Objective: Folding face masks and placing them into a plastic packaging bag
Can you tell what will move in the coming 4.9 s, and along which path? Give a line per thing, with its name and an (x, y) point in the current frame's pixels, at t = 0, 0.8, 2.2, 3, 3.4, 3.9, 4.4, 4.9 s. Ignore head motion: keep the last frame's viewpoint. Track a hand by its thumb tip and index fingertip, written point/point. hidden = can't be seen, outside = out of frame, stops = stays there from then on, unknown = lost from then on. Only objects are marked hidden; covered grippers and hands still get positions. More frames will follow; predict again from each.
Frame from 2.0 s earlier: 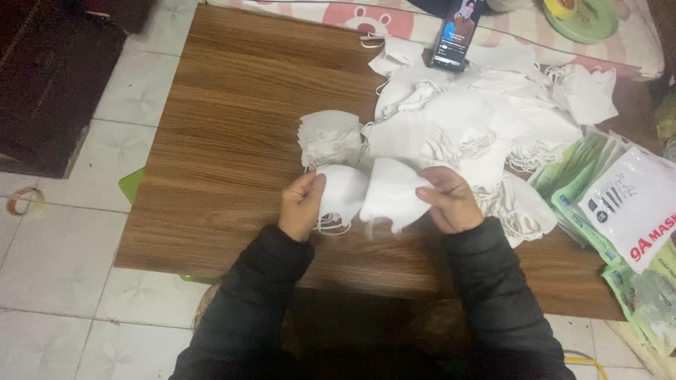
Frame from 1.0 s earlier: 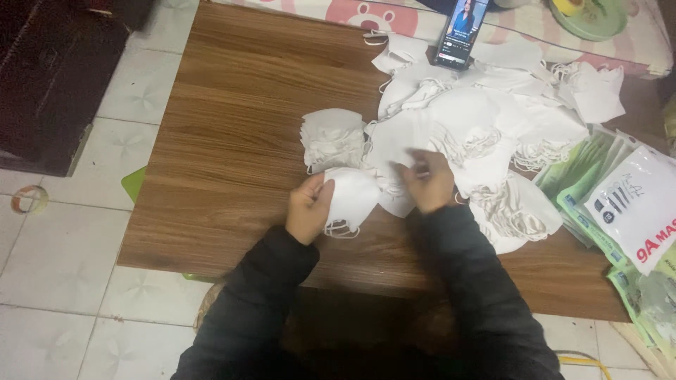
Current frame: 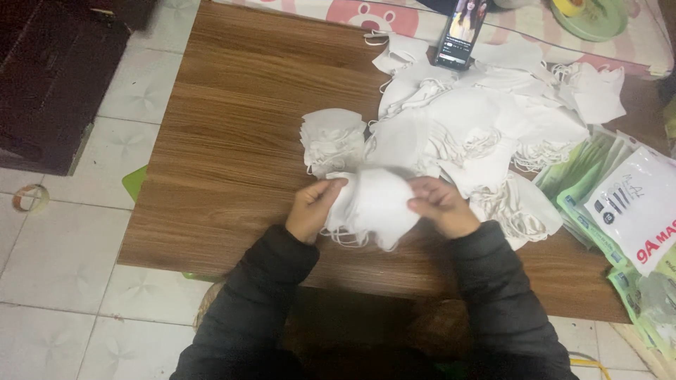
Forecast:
stack of white folded face masks: (341, 206) (360, 209) (365, 219) (369, 218) (352, 199) (345, 194) (359, 211) (362, 211)
white face mask: (381, 205) (367, 206) (378, 220) hidden hidden hidden hidden hidden
small bunch of white face masks: hidden hidden hidden (405, 142) (403, 144) (408, 192) (369, 214) (370, 216)
left hand: (339, 182)/(345, 180) (344, 187)/(344, 188) (358, 198)/(355, 191) (351, 207)/(364, 207) (336, 193)/(347, 184) (336, 185)/(341, 180) (358, 198)/(360, 198) (363, 200)/(364, 201)
right hand: (410, 199)/(407, 184) (398, 192)/(394, 189) (388, 200)/(389, 196) (385, 178)/(388, 169) (404, 154)/(433, 137) (418, 179)/(423, 169) (372, 203)/(375, 188) (372, 203)/(375, 189)

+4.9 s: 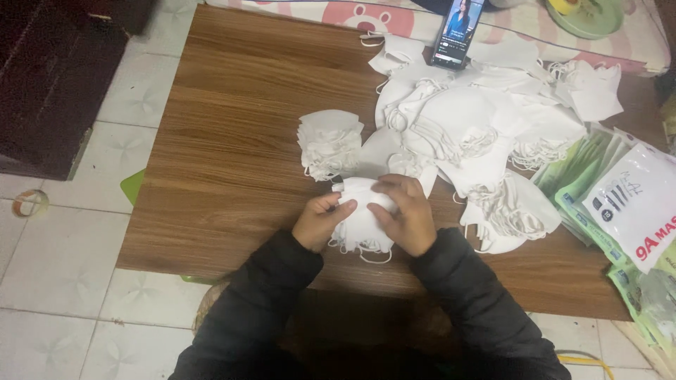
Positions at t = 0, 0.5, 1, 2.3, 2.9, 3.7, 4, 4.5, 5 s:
stack of white folded face masks: (360, 212) (360, 216) (354, 202) (364, 215) (353, 200) (314, 178) (312, 177) (321, 184) (332, 190)
small bunch of white face masks: (368, 216) (368, 223) (376, 234) (373, 223) (386, 234) (381, 172) (378, 170) (414, 177) (411, 187)
left hand: (360, 201)/(362, 202) (356, 198)/(361, 202) (347, 195)/(350, 197) (359, 207)/(366, 207) (349, 199)/(358, 191) (286, 168)/(252, 139) (286, 166)/(283, 154) (306, 175)/(303, 162) (319, 185)/(321, 172)
right hand: (370, 204)/(373, 189) (371, 210)/(373, 205) (374, 214)/(376, 192) (374, 206)/(377, 199) (385, 217)/(386, 203) (382, 166)/(396, 143) (386, 172)/(401, 143) (407, 192)/(433, 194) (423, 194)/(447, 176)

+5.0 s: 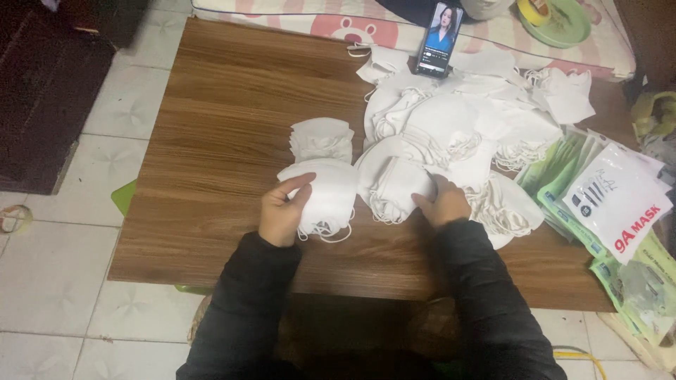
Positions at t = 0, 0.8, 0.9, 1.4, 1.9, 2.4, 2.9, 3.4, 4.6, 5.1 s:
stack of white folded face masks: (325, 192) (351, 207) (352, 209) (348, 209) (346, 207) (345, 206) (340, 199) (343, 203) (349, 208) (351, 208)
white face mask: hidden hidden hidden hidden hidden hidden (397, 186) (364, 217) hidden hidden
left hand: (313, 187)/(314, 175) (367, 235)/(360, 200) (372, 239)/(365, 200) (344, 200)/(349, 195) (333, 199)/(339, 200) (334, 198)/(340, 195) (333, 194)/(337, 190) (339, 197)/(345, 189) (348, 203)/(351, 197) (345, 202)/(350, 195)
right hand: (412, 195)/(435, 177) (378, 222)/(369, 212) (370, 218)/(364, 211) (403, 182)/(405, 171) (408, 191)/(419, 172) (406, 195)/(417, 176) (411, 191)/(419, 181) (387, 219)/(380, 204) (396, 187)/(402, 182) (411, 197)/(422, 181)

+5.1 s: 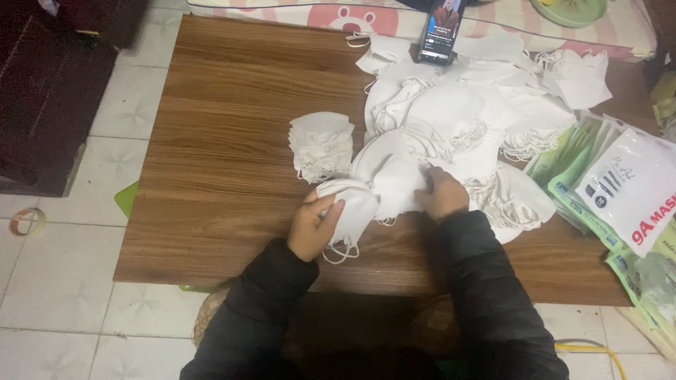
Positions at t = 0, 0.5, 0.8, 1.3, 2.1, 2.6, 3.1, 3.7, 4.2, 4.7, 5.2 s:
stack of white folded face masks: (351, 207) (339, 199) (338, 196) (338, 196) (346, 205) (343, 203) (356, 218) (355, 214) (350, 210) (348, 207) (343, 203)
white face mask: (398, 185) (400, 200) (389, 189) (396, 186) (394, 194) (402, 200) (371, 222) hidden hidden hidden hidden
left hand: (344, 201)/(349, 194) (337, 196)/(338, 185) (336, 195)/(338, 183) (335, 193)/(338, 182) (336, 196)/(340, 191) (338, 192)/(342, 187) (348, 205)/(354, 201) (343, 202)/(349, 199) (338, 198)/(343, 196) (336, 198)/(341, 196) (334, 196)/(338, 192)
right hand: (415, 193)/(426, 176) (411, 187)/(407, 180) (413, 196)/(406, 176) (408, 181)/(416, 162) (406, 184)/(410, 170) (411, 182)/(409, 174) (372, 205)/(372, 198) (405, 186)/(413, 165) (413, 178)/(417, 171) (412, 178)/(411, 172) (431, 161)/(429, 161)

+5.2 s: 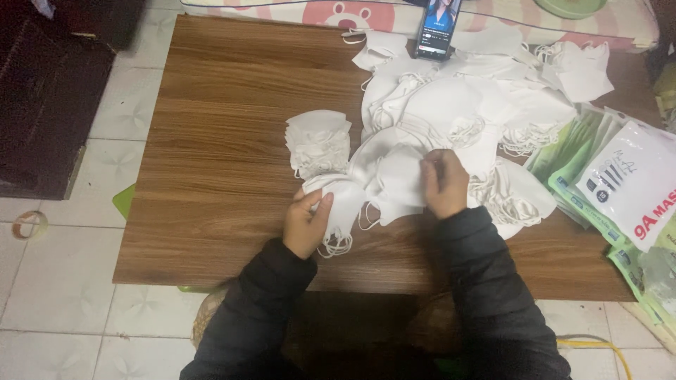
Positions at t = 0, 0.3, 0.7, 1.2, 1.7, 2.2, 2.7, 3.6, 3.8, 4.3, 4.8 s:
stack of white folded face masks: (340, 203) (337, 204) (352, 221) (356, 223) (341, 211) (358, 227) (359, 229) (337, 207) (334, 203) (323, 185) (332, 195)
white face mask: (399, 183) (381, 207) (366, 223) (364, 227) (381, 221) (369, 229) hidden hidden hidden hidden hidden
white face mask: hidden hidden hidden hidden hidden hidden (391, 187) (396, 194) (391, 201) (361, 209) hidden
left hand: (330, 196)/(334, 191) (328, 197)/(332, 194) (339, 201)/(344, 197) (344, 203)/(350, 200) (328, 196)/(333, 192) (353, 210)/(354, 206) (353, 215)/(348, 211) (314, 199)/(334, 194) (316, 195)/(331, 189) (319, 194)/(319, 179) (324, 191)/(324, 190)
right hand: (428, 159)/(427, 159) (394, 182)/(396, 177) (377, 198)/(376, 193) (372, 200)/(371, 197) (388, 195)/(389, 192) (373, 199)/(372, 192) (392, 186)/(404, 163) (404, 178)/(406, 173) (401, 186)/(400, 165) (390, 198)/(386, 191) (376, 177)/(378, 165)

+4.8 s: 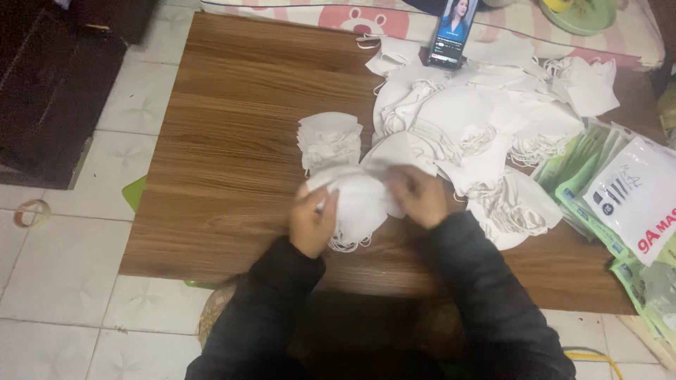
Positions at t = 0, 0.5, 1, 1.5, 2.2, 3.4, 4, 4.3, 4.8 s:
stack of white folded face masks: (346, 195) (318, 179) (317, 182) (332, 194) (335, 191) (297, 177) (318, 183) (322, 185) (325, 187)
white face mask: hidden hidden (381, 181) (383, 215) (361, 215) hidden hidden hidden hidden
white face mask: hidden hidden hidden hidden hidden hidden (422, 219) (393, 215) (390, 229)
left hand: (339, 191)/(338, 190) (296, 175)/(299, 175) (295, 176)/(298, 176) (325, 190)/(328, 188) (324, 189)/(328, 185) (284, 175)/(287, 168) (306, 181)/(304, 177) (311, 182)/(309, 178) (313, 183)/(314, 179)
right hand: (389, 180)/(390, 168) (375, 160)/(374, 155) (384, 159)/(380, 155) (389, 198)/(390, 192) (390, 208)/(387, 204) (369, 164)/(363, 152) (428, 191)/(424, 183) (412, 192)/(406, 177) (383, 220)/(381, 206)

